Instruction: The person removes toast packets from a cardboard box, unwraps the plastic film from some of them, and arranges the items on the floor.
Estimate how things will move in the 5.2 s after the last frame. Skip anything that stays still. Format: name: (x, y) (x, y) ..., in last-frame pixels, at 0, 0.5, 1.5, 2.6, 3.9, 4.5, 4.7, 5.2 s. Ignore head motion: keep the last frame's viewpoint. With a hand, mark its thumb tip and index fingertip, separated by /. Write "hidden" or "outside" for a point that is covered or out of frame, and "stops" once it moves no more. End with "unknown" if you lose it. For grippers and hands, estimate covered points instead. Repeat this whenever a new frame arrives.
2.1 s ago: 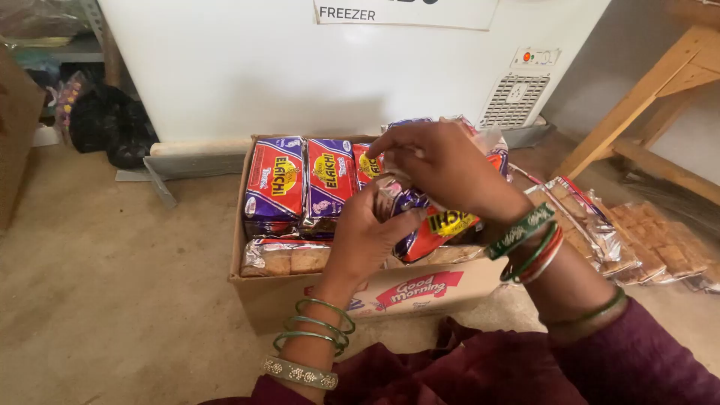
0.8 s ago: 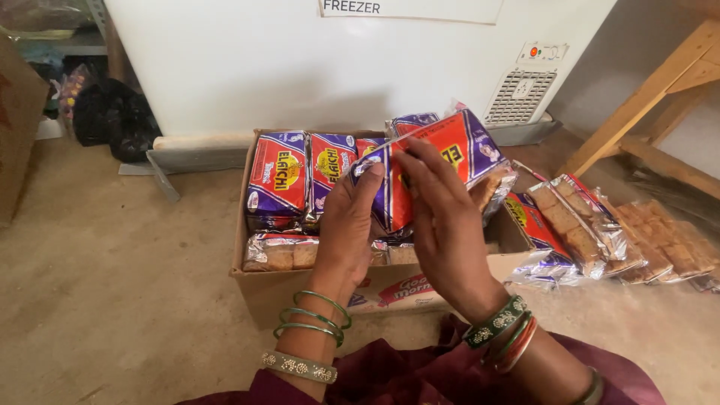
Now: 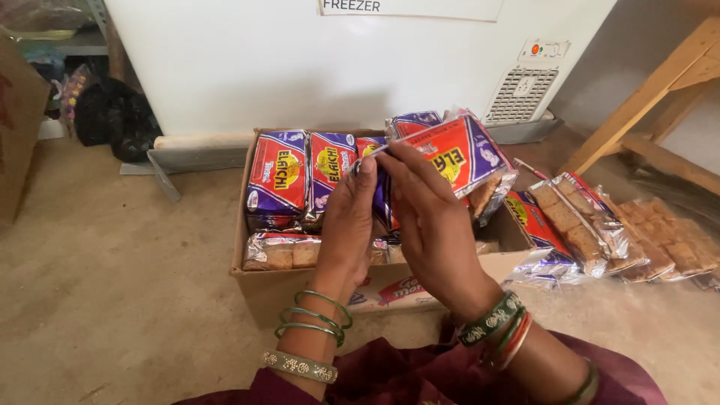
red and purple Elaichi toast packet: (436, 169) (431, 178) (393, 158) (396, 187) (427, 188) (424, 172) (418, 171) (427, 171)
pale pink wiping cloth: hidden (500, 134) hidden hidden (466, 166) (421, 214) (478, 157) (391, 223)
left hand: (366, 159)/(390, 166) (368, 161)/(389, 164) (339, 153)/(372, 149) (363, 181)/(378, 170) (392, 189)/(397, 175) (353, 166)/(388, 159) (349, 160)/(383, 156) (348, 168)/(378, 169)
right hand: (404, 190)/(387, 155) (506, 116)/(494, 110) (362, 224)/(360, 176) (420, 136)/(404, 109) (464, 118)/(446, 121) (448, 154)/(431, 148) (505, 127)/(486, 119) (414, 183)/(391, 163)

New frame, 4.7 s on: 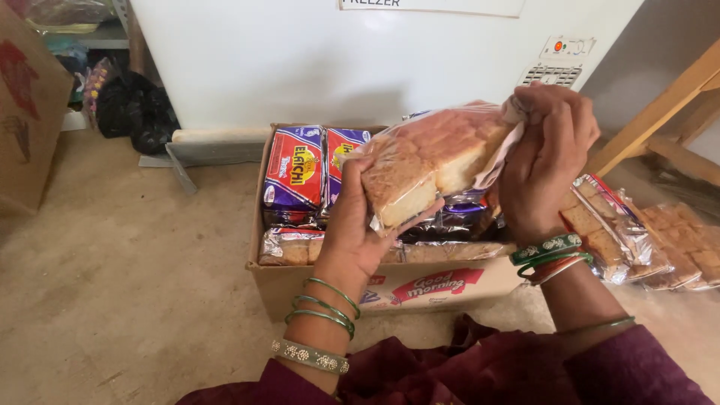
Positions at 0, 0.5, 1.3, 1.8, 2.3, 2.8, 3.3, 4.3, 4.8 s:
red and purple Elaichi toast packet: (439, 161) (448, 161) (392, 171) (379, 156) (353, 189) (349, 211) (348, 213) (347, 225) (341, 226)
pale pink wiping cloth: (503, 146) (410, 213) (431, 200) (463, 185) (423, 215) (426, 229) (422, 233) (419, 233) (428, 231)
left hand: (368, 149)/(402, 146) (366, 157)/(396, 160) (374, 153)/(380, 156) (332, 157)/(327, 114) (285, 236)/(311, 186) (291, 256)/(310, 190) (290, 258)/(312, 190) (304, 199)/(295, 192) (309, 197)/(299, 185)
right hand: (533, 115)/(513, 107) (435, 172)/(412, 151) (406, 114)/(373, 109) (469, 122)/(441, 133) (432, 152)/(405, 167) (411, 200)/(387, 177) (385, 223)/(382, 185) (386, 232)/(388, 201) (399, 229)/(406, 192)

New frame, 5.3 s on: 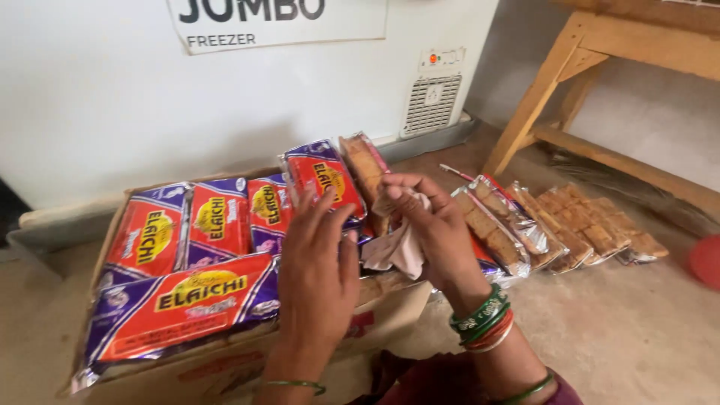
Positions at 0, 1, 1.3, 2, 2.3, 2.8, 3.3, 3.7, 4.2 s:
pale pink wiping cloth: (397, 239) hidden hidden (532, 249) (497, 256) (380, 315) (365, 261) (339, 270) (301, 284)
red and purple Elaichi toast packet: (481, 256) (438, 200) (449, 207) (508, 198) (459, 199) (334, 263) (299, 287) (296, 283) (264, 294)
left hand: (348, 232)/(345, 206) (473, 211)/(428, 195) (462, 211)/(429, 207) (518, 184)/(498, 137) (415, 179)/(399, 176) (289, 291)/(298, 244) (256, 280)/(262, 260) (206, 275)/(240, 262) (204, 268)/(213, 295)
right hand: (397, 193)/(386, 180) (478, 210)/(474, 207) (478, 213)/(474, 215) (526, 189)/(497, 186) (495, 189)/(469, 185) (415, 236)/(381, 251) (419, 200)/(420, 196) (189, 321)/(193, 263) (303, 249)/(313, 225)

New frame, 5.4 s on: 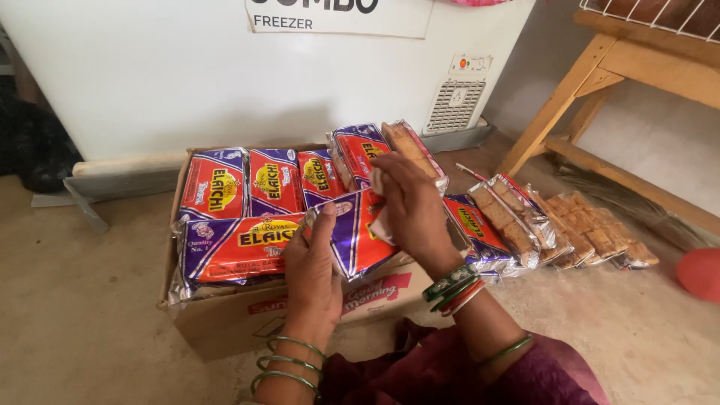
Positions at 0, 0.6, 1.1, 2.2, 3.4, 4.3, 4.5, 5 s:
pale pink wiping cloth: (382, 214) (361, 243) hidden (430, 191) (461, 157) hidden hidden hidden
red and purple Elaichi toast packet: (371, 225) (378, 221) (377, 208) (373, 212) (392, 176) (375, 222) (388, 238) (360, 212)
left hand: (328, 208)/(330, 219) (320, 212)/(333, 210) (347, 219)/(342, 198) (354, 230)/(340, 195) (368, 241)/(352, 183) (394, 222)/(362, 198) (380, 220)/(355, 188) (374, 218)/(351, 183)
right hand: (388, 178)/(376, 160) (358, 185)/(350, 174) (370, 213)/(358, 183) (418, 139)/(408, 137) (438, 79)/(428, 104) (357, 106)/(363, 129) (310, 166)/(318, 162) (350, 124)/(343, 112)

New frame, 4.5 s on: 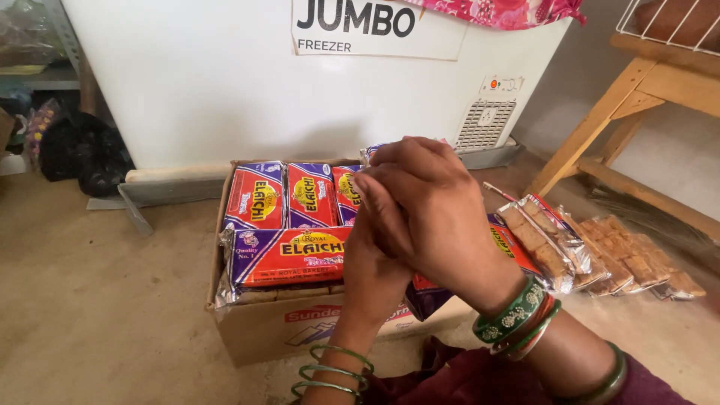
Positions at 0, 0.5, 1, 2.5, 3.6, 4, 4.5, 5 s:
pale pink wiping cloth: hidden hidden (462, 263) hidden (366, 177) (310, 161) (286, 168) (284, 189)
red and purple Elaichi toast packet: (433, 253) (402, 227) (384, 212) (407, 195) (296, 156) (264, 153) (251, 175) (249, 188)
left hand: (426, 235)/(402, 203) (419, 233)/(396, 199) (394, 219)/(359, 183) (344, 208)/(354, 207) (249, 165)/(243, 165) (247, 179)/(207, 163) (242, 199)/(211, 203) (247, 208)/(205, 190)
right hand: (371, 182)/(375, 179) (409, 145)/(399, 133) (425, 230)/(414, 201) (379, 226)/(364, 197) (367, 120)/(375, 125) (297, 110)/(308, 113) (263, 131)/(269, 125) (258, 148)/(267, 142)

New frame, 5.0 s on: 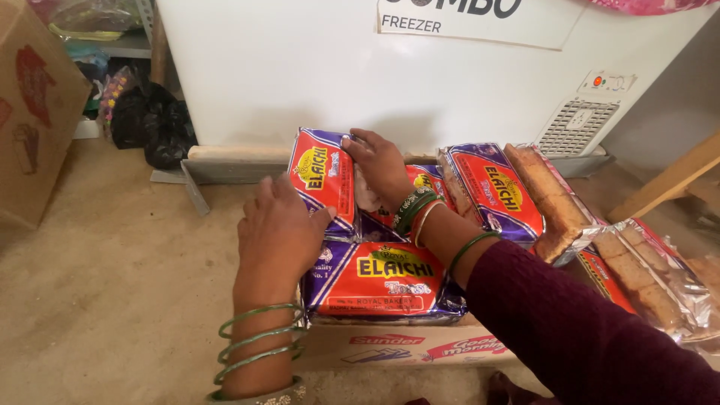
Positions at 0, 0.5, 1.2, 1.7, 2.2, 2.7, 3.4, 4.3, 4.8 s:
pale pink wiping cloth: (366, 189) (360, 193) (504, 212) (707, 252) (717, 279) outside (719, 307) (704, 260) (648, 220)
red and purple Elaichi toast packet: (322, 180) (318, 176) (304, 174) stops
red and purple Elaichi toast packet: (666, 270) (666, 270) (666, 270) (669, 261) (673, 252) (666, 255) (658, 248) (579, 190) (513, 221)
left hand: (332, 213)/(287, 186) (372, 211)/(341, 170) (489, 218)/(476, 173) (702, 254)/(702, 213) outside (701, 283)/(662, 280) (700, 282)/(658, 275) (663, 195)/(608, 179) (567, 248)/(535, 220)
right hand: (345, 141)/(352, 133) (342, 146)/(348, 132) (512, 165)/(503, 147) outside (712, 271)/outside (707, 283)/outside outside (704, 253)/(711, 219) (714, 183)/(686, 176)

